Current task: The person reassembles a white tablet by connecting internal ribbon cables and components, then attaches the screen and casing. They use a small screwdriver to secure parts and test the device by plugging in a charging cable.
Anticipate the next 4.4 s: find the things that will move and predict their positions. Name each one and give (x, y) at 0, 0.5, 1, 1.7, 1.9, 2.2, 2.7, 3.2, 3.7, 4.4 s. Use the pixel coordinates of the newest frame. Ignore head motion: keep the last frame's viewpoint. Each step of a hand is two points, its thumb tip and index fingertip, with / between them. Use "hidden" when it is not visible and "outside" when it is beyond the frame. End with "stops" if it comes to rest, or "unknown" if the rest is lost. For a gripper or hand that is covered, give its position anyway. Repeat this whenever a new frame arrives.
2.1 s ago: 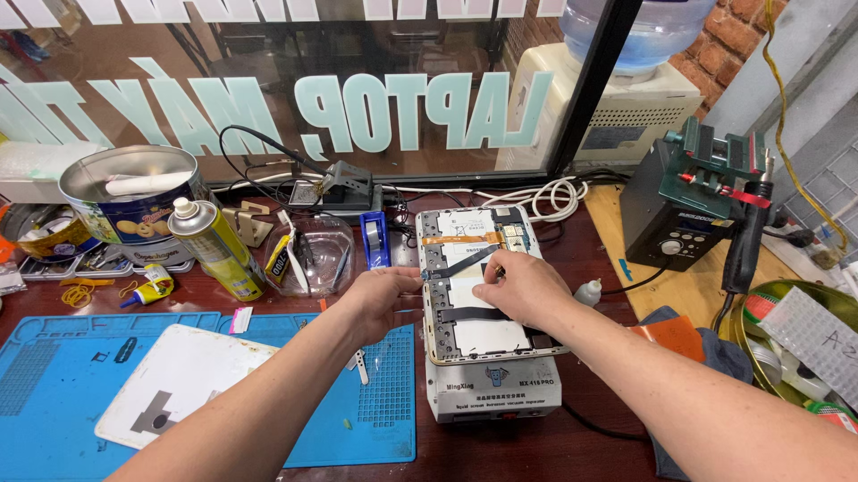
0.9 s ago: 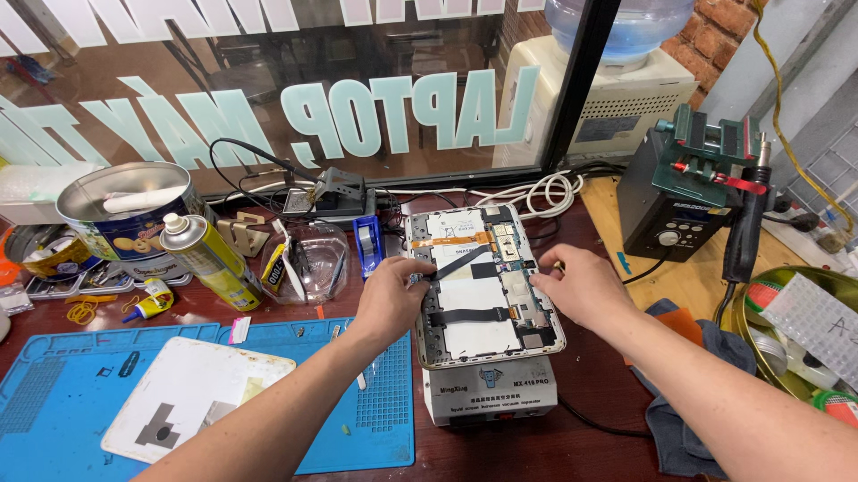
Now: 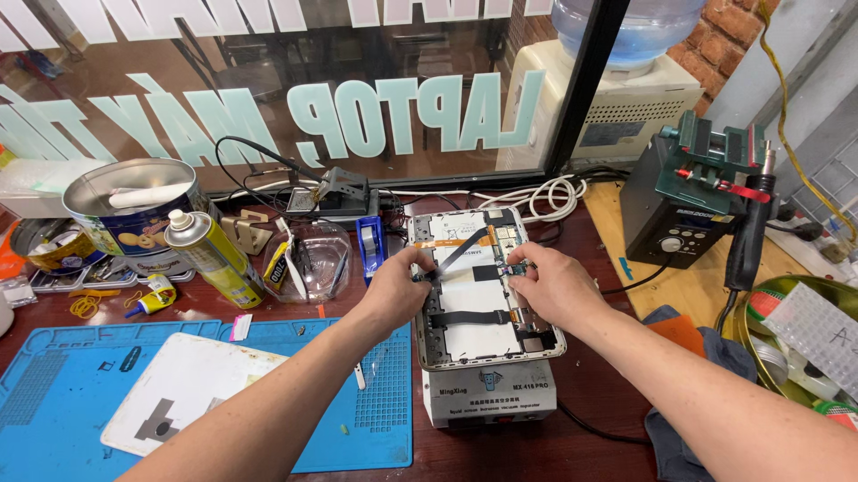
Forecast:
wide black ribbon cable: (473, 317) (473, 317) (473, 317) (473, 317) (473, 317) (473, 317) (473, 317) (474, 319) (475, 323) (421, 319)
small brass screwdriver: (526, 268) (524, 262) hidden hidden hidden hidden (529, 239) (518, 300) (520, 303) (546, 282)
left hand: (429, 289)/(431, 274) (429, 291)/(431, 275) (432, 292)/(433, 277) (431, 294)/(431, 277) (429, 290)/(419, 267) (423, 296)/(402, 265) (422, 302)/(427, 299) (426, 320)/(430, 315) (451, 336)/(406, 256) (417, 320)/(421, 316)
right hand: (514, 285)/(515, 268) (514, 284)/(516, 269) (512, 286)/(503, 266) (492, 232)/(492, 232) (497, 243)/(498, 236) (501, 246)/(504, 234) (508, 254)/(510, 239) (517, 335)/(502, 312) (513, 334)/(505, 316) (524, 306)/(527, 298)

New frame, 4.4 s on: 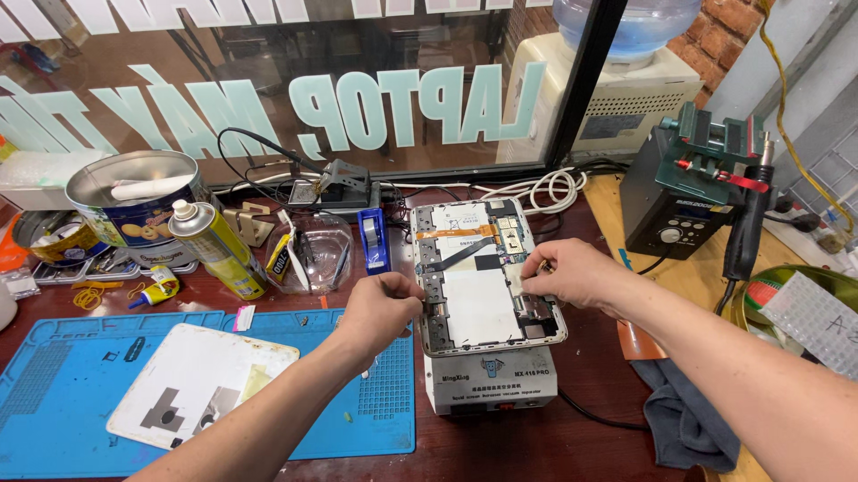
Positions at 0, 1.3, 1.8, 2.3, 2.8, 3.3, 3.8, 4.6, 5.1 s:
wide black ribbon cable: (422, 305) (406, 311) (408, 313) (393, 316) (397, 305) (378, 309) (387, 306) (383, 305) (346, 298)
small brass screwdriver: (546, 268) (543, 267) (520, 327) (493, 329) (495, 327) (486, 341) (497, 321) (505, 322) hidden
left hand: (419, 305)/(423, 301) (405, 303)/(402, 300) (408, 311)/(412, 309) (416, 303)/(422, 305) (406, 292)/(398, 287) (422, 297)/(414, 304) (402, 298)/(397, 302) (416, 296)/(419, 308) (366, 288)/(364, 290)
right hand: (525, 291)/(527, 284) (527, 293)/(531, 285) (459, 284)/(458, 283) (439, 276)/(444, 280) (445, 273)/(445, 284) (419, 296)/(433, 302) (452, 272)/(453, 288) (446, 281)/(449, 284) (454, 335)/(448, 288)

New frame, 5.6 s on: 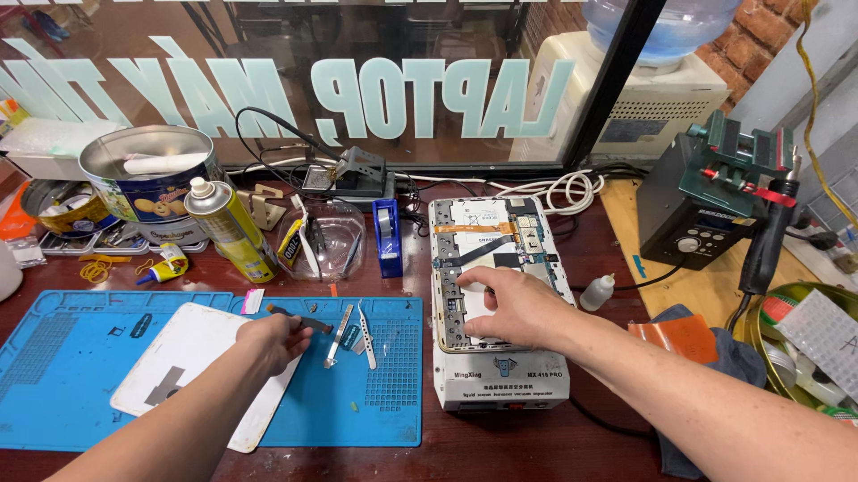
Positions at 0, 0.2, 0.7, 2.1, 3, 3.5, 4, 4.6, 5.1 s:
narrow angled dark ribbon cable: (479, 252) (479, 252) (479, 252) (479, 252) (479, 252) (455, 260) (438, 263) (441, 264) (444, 268)
left hand: (293, 318)/(299, 323) (301, 318)/(303, 324) (362, 270)/(367, 270) (438, 243)/(440, 243) (423, 263)/(424, 256) (435, 275)/(432, 268) (427, 261)/(427, 257) (429, 259)/(434, 254) (443, 273)/(432, 271)
right hand: (468, 336)/(461, 283) (467, 336)/(461, 285) (479, 314)/(471, 282) (529, 251)/(521, 240) (530, 255)/(524, 242) (455, 271)/(451, 256) (452, 262)/(452, 259) (460, 261)/(458, 254) (458, 269)/(452, 262)

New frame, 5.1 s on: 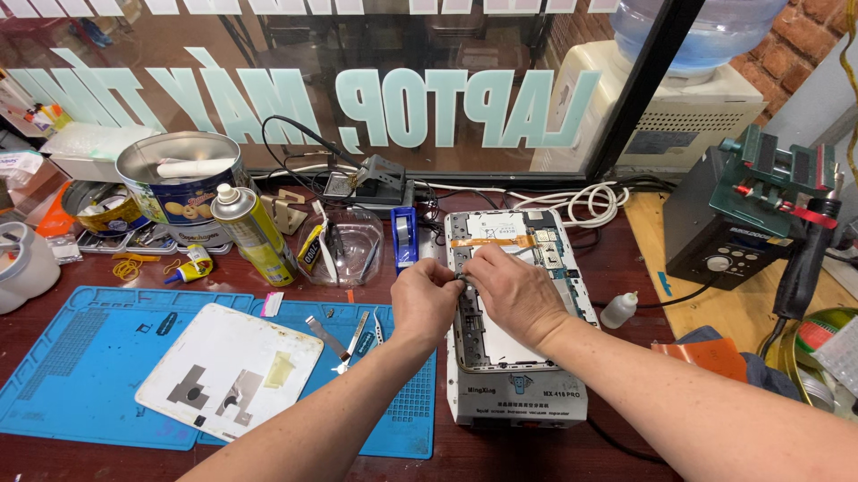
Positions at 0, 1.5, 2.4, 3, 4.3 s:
opened white tablet: (520, 288) (522, 289) (522, 289) (518, 289) (487, 235)
small brass screwdriver: hidden (593, 256) (377, 330) (398, 345) (441, 350)
narrow angled dark ribbon cable: (461, 277) (493, 266) stops
left hand: (460, 283)/(449, 280) (442, 253)/(443, 264) (386, 340)/(384, 372) (396, 350)/(378, 356) (461, 236)/(477, 246)
right hand: (476, 280)/(470, 273) (571, 220)/(564, 230) (591, 263)/(590, 259) (586, 293)/(579, 289) (552, 222)/(527, 225)

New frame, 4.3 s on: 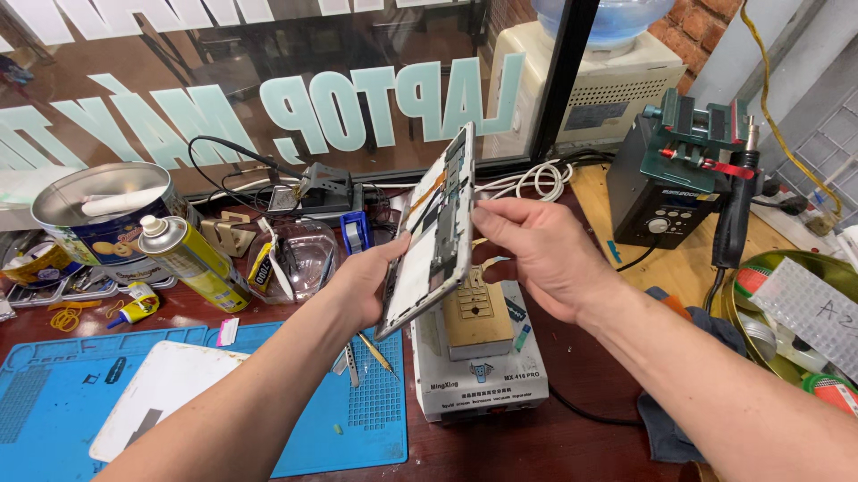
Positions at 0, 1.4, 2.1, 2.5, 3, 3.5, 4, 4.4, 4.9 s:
opened white tablet: (429, 234) (436, 257) (393, 268) (398, 268) (446, 290) (468, 299) stops
clear plastic sheet: hidden (491, 294) (454, 240) (474, 296) (548, 335) stops
orange ribbon cable: (429, 191) (429, 191) (429, 191) (429, 191) (429, 191) (429, 191) (429, 191) (429, 191) (453, 251)
left hand: (408, 238)/(426, 246) (411, 252)/(427, 261) (385, 258)/(406, 277) (380, 260)/(403, 275) (392, 259)/(401, 272) (395, 282)/(407, 286) (396, 282)/(405, 290) (399, 280)/(398, 279) (457, 273)/(431, 250)
right hand: (481, 216)/(460, 221) (470, 273)/(453, 280) (481, 231)/(457, 187) (511, 300)/(507, 273) (511, 252)/(498, 246) (505, 261)/(513, 265) stops

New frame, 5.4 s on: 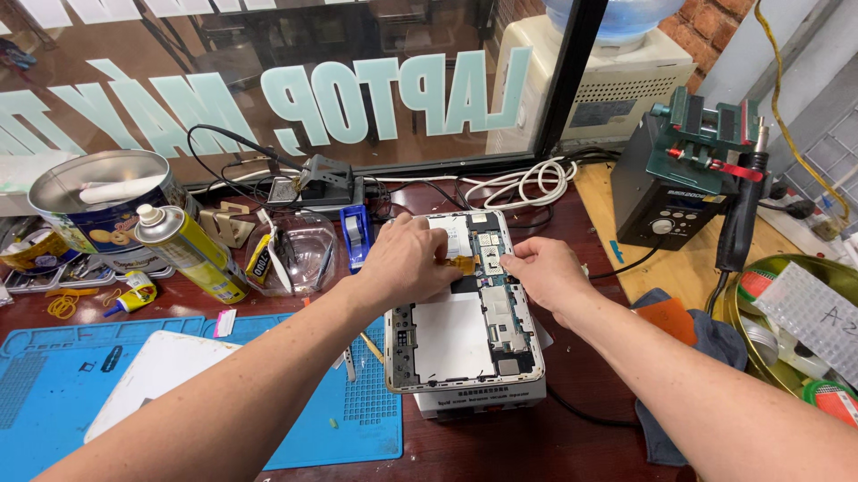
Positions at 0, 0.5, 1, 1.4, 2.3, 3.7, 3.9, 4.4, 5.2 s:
narrow angled dark ribbon cable: (441, 275) (441, 275) (441, 275) (452, 277) (410, 244) hidden hidden (422, 275) (422, 282)
orange ribbon cable: (459, 264) (448, 287) (439, 280) (431, 274) (423, 225) (438, 240) (438, 247) (437, 251) (444, 256)
left hand: (458, 275)/(434, 261) (444, 307)/(436, 280) (451, 303)/(432, 281) (439, 287)/(434, 276) (402, 265)/(407, 218) (417, 273)/(406, 257) (417, 273)/(406, 258) (421, 278)/(413, 261) (421, 284)/(416, 264)
right hand: (502, 261)/(506, 263) (503, 262)/(507, 263) (503, 261)/(507, 264) (504, 261)/(516, 247) (505, 260)/(514, 247) (455, 288)/(454, 284) (455, 288)/(445, 280) (454, 278)/(461, 278) (498, 244)/(495, 249)

